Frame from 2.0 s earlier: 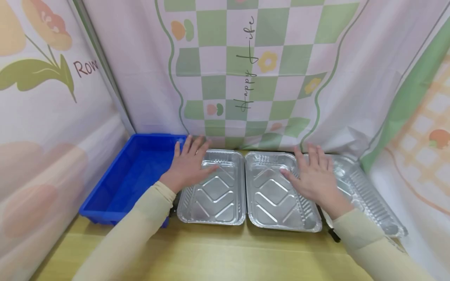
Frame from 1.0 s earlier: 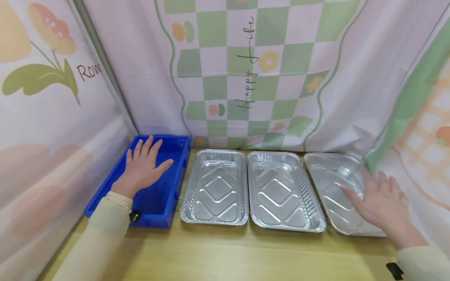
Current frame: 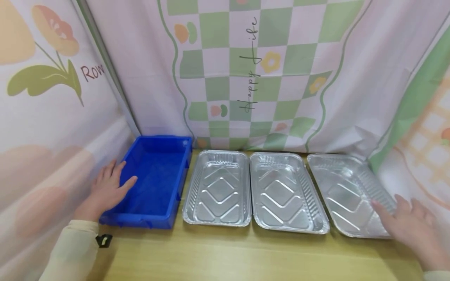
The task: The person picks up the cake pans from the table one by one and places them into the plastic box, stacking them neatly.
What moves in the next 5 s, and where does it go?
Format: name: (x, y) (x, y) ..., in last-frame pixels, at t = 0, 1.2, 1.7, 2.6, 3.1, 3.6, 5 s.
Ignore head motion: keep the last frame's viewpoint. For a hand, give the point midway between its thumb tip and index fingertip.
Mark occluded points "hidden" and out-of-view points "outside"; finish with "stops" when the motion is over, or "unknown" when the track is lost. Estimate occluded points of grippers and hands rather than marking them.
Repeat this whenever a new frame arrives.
aluminum foil cake pan: (354, 194) (354, 194) (354, 195) (355, 194) (357, 189) (349, 182) (311, 165)
left hand: (139, 169) (117, 189) (114, 194) (113, 195) unknown
right hand: (399, 199) (411, 217) (407, 215) (410, 222) (417, 217) (407, 211) (366, 191)

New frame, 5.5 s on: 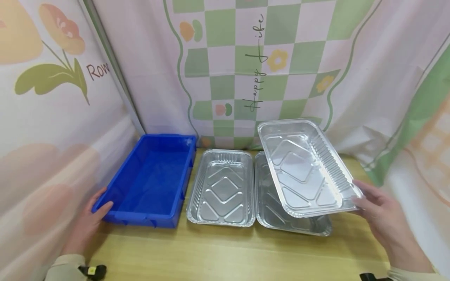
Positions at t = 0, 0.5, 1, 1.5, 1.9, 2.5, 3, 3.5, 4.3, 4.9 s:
aluminum foil cake pan: (307, 166) (287, 167) (266, 167) (252, 165) (235, 164) (201, 166) (178, 168) (167, 166) (156, 173) (153, 177)
right hand: (359, 191) (339, 188) (317, 182) (303, 179) (285, 177) (251, 174) (226, 176) (208, 178) (188, 186) (190, 192)

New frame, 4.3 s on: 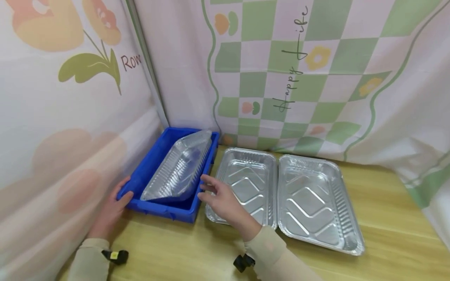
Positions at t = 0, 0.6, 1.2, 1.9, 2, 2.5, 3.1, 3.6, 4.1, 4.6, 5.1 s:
right hand: (210, 184) (212, 191) (223, 190) (259, 186) (266, 185) (300, 188) (346, 194) (360, 200) (360, 206) (358, 209) (358, 210)

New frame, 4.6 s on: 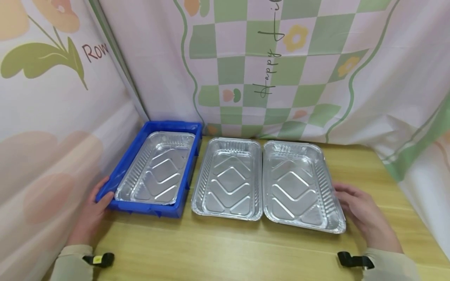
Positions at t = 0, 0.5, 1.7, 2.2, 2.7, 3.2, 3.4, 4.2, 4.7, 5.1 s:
blue plastic box: (154, 168) (154, 168) (154, 168) (154, 168) (154, 168) (155, 169) (164, 167) (194, 171) (207, 172) (216, 173)
aluminum foil cake pan: (157, 167) (157, 167) (157, 167) (157, 167) (157, 167) (157, 167) (167, 166) (196, 170) (208, 171) (217, 172)
aluminum foil cake pan: (300, 185) (298, 186) (304, 178) (300, 172) (291, 170) (278, 170) (279, 169) (266, 169) (252, 169) (239, 169)
aluminum foil cake pan: (230, 178) (230, 178) (230, 178) (230, 178) (230, 178) (230, 178) (230, 178) (258, 182) (277, 184) (288, 185)
right hand: (340, 189) (339, 190) (348, 183) (347, 177) (339, 174) (325, 172) (324, 172) (312, 170) (295, 170) (283, 171)

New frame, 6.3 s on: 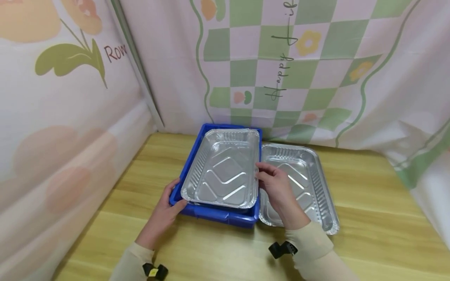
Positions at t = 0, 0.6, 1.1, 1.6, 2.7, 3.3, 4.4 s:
blue plastic box: (221, 173) (221, 173) (221, 173) (221, 173) (211, 178) stops
aluminum foil cake pan: (224, 168) (224, 169) (225, 169) (225, 169) (216, 174) stops
aluminum foil cake pan: (296, 187) (296, 187) (296, 187) (296, 187) (296, 187) (295, 188) (305, 182)
left hand: (193, 189) (193, 188) (193, 189) (192, 189) (179, 195) stops
right hand: (265, 170) (262, 170) (272, 174) (314, 176) (338, 196) (335, 201) (348, 200)

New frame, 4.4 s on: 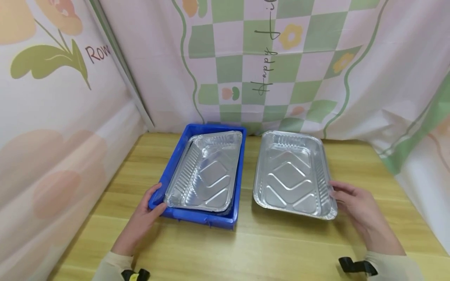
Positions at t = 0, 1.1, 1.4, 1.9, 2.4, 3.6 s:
aluminum foil cake pan: (293, 173) (290, 163) (287, 162) (272, 162) (256, 160) hidden
right hand: (336, 187) (338, 179) (335, 178) (319, 176) (301, 173) unknown

